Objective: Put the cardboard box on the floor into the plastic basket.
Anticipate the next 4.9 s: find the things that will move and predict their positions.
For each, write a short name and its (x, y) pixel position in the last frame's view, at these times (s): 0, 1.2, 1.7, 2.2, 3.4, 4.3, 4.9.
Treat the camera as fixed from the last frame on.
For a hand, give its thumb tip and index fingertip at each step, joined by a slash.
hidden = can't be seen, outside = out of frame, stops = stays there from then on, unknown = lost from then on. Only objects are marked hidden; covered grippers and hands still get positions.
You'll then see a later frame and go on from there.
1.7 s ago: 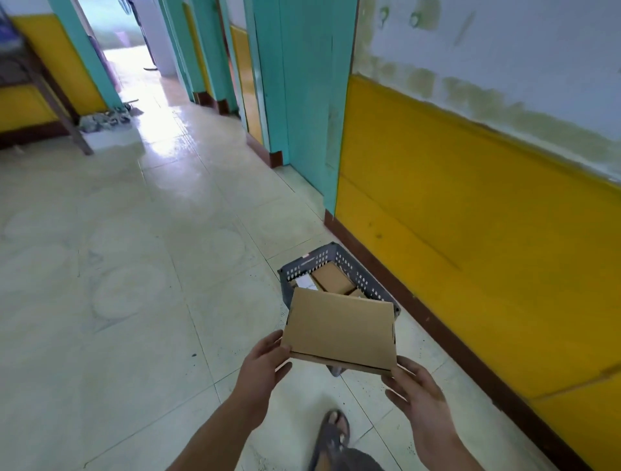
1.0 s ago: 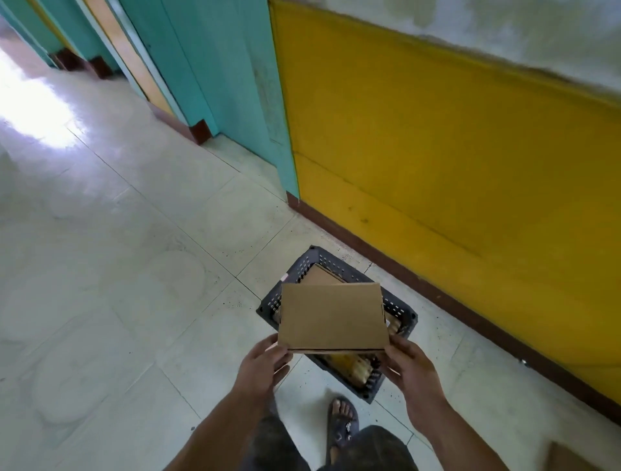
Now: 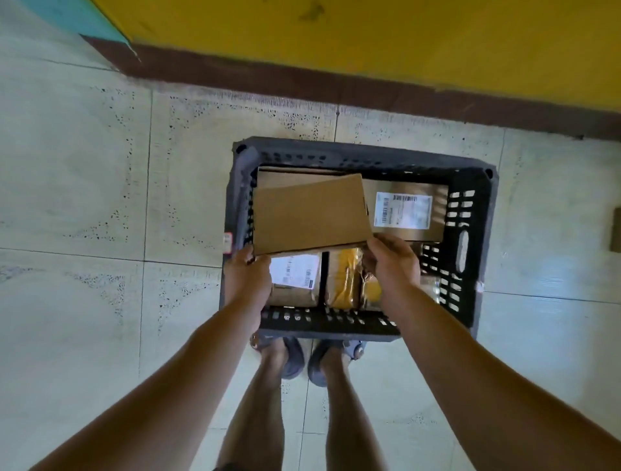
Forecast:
plain brown cardboard box: (311, 215) (301, 198) stops
left hand: (264, 258)/(274, 251) (411, 288)/(404, 266) unknown
right hand: (366, 239)/(369, 235) (568, 345)/(550, 344) unknown

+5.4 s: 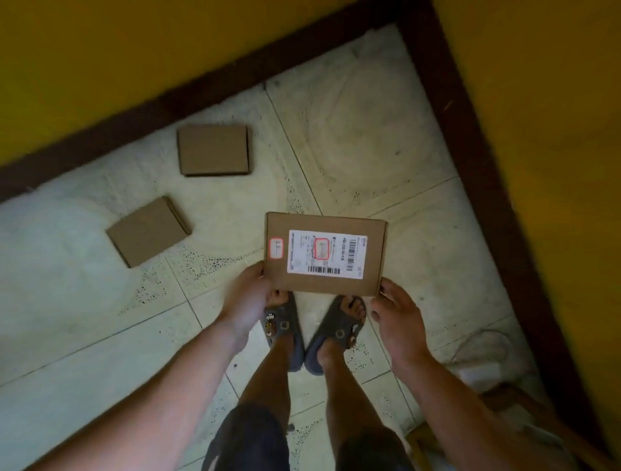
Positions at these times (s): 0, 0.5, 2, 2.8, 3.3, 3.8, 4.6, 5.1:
cardboard box with white label and red stickers: (324, 254) (240, 256) hidden hidden outside outside outside outside

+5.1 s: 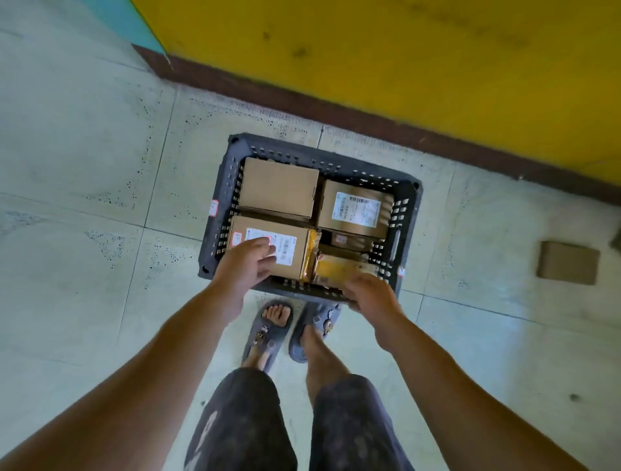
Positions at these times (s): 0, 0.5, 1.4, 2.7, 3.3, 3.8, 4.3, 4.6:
plain brown cardboard box: (569, 262) (569, 262) (569, 262) (569, 262) (568, 262) (601, 273) outside outside
left hand: (268, 249)/(272, 243) (440, 302)/(449, 304) outside outside (570, 275)/(549, 266) (595, 285)/(588, 280) outside outside
right hand: (346, 281)/(340, 287) outside outside outside (609, 285)/(606, 277) outside outside outside

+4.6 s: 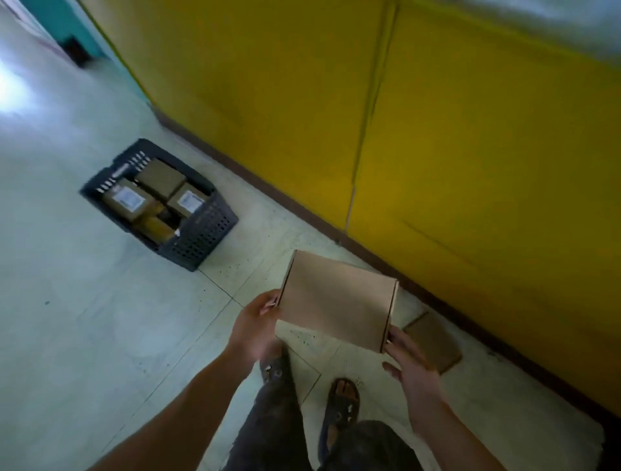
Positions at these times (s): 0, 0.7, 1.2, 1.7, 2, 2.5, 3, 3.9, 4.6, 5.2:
plain brown cardboard box: (337, 300) (80, 237) (81, 171) (89, 138) (82, 140) (94, 154) (150, 172) (158, 175) stops
left hand: (285, 304)/(295, 293) outside outside/(14, 171) (26, 134)/(39, 132) (36, 125)/(51, 127) (62, 146)/(73, 147) (123, 170)/(123, 168) (101, 147)/(103, 150) (19, 119)/(35, 125) (17, 325)/(24, 332)
right hand: (385, 343)/(382, 327) (120, 234)/(114, 226) (109, 170)/(105, 164) (103, 133)/(107, 132) (78, 136)/(87, 134) (82, 157)/(82, 148) (147, 179)/(153, 176) (124, 166)/(130, 170) outside/(1, 175) outside

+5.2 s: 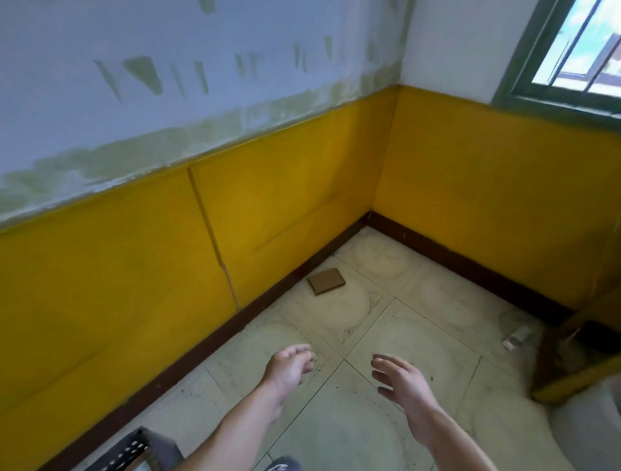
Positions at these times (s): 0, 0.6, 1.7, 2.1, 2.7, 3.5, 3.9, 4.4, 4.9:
plain brown cardboard box: (326, 281) (326, 281) (326, 281) (326, 281) (332, 281) (340, 223) (324, 230) (282, 340) (187, 451)
left hand: (308, 354)/(313, 348) (354, 242)/(357, 242) (343, 242)/(341, 246) (324, 282)/(319, 285) (324, 282)/(321, 287) (333, 222)/(324, 226) (337, 231)/(333, 225) (323, 361)/(302, 365) outside
right hand: (377, 364)/(369, 358) (407, 234)/(402, 236) (366, 235)/(364, 237) (348, 273)/(347, 273) (348, 272)/(347, 274) (368, 212)/(362, 210) (347, 208)/(341, 210) (297, 289)/(291, 293) (219, 382)/(211, 387)

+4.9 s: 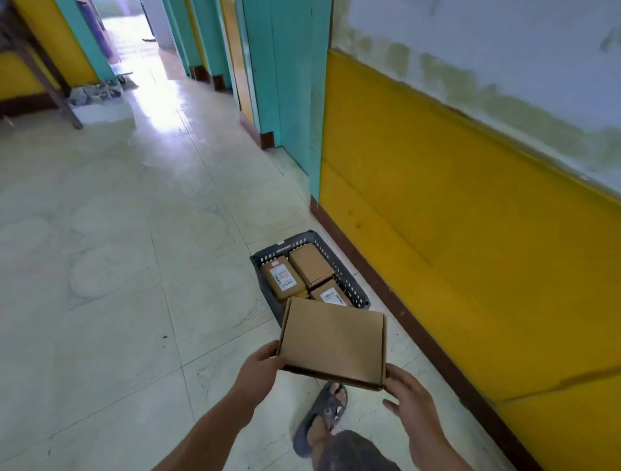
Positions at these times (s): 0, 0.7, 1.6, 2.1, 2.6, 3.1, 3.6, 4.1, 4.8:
plain brown cardboard box: (333, 342) (324, 254) (327, 280) (334, 289) stops
left hand: (286, 361)/(294, 345) (294, 257)/(298, 257) (305, 278)/(310, 276) (313, 284)/(320, 280) (305, 273)/(311, 267) (299, 266)/(315, 262) (299, 265)/(315, 264) (297, 271)/(319, 263) (296, 278)/(305, 275)
right hand: (385, 375)/(381, 365) (347, 281)/(346, 276) (328, 302)/(332, 300) (325, 305)/(329, 303) (312, 300)/(313, 295) (320, 299)/(319, 298) (327, 299)/(322, 300) (325, 295)/(322, 299) (303, 295)/(310, 295)

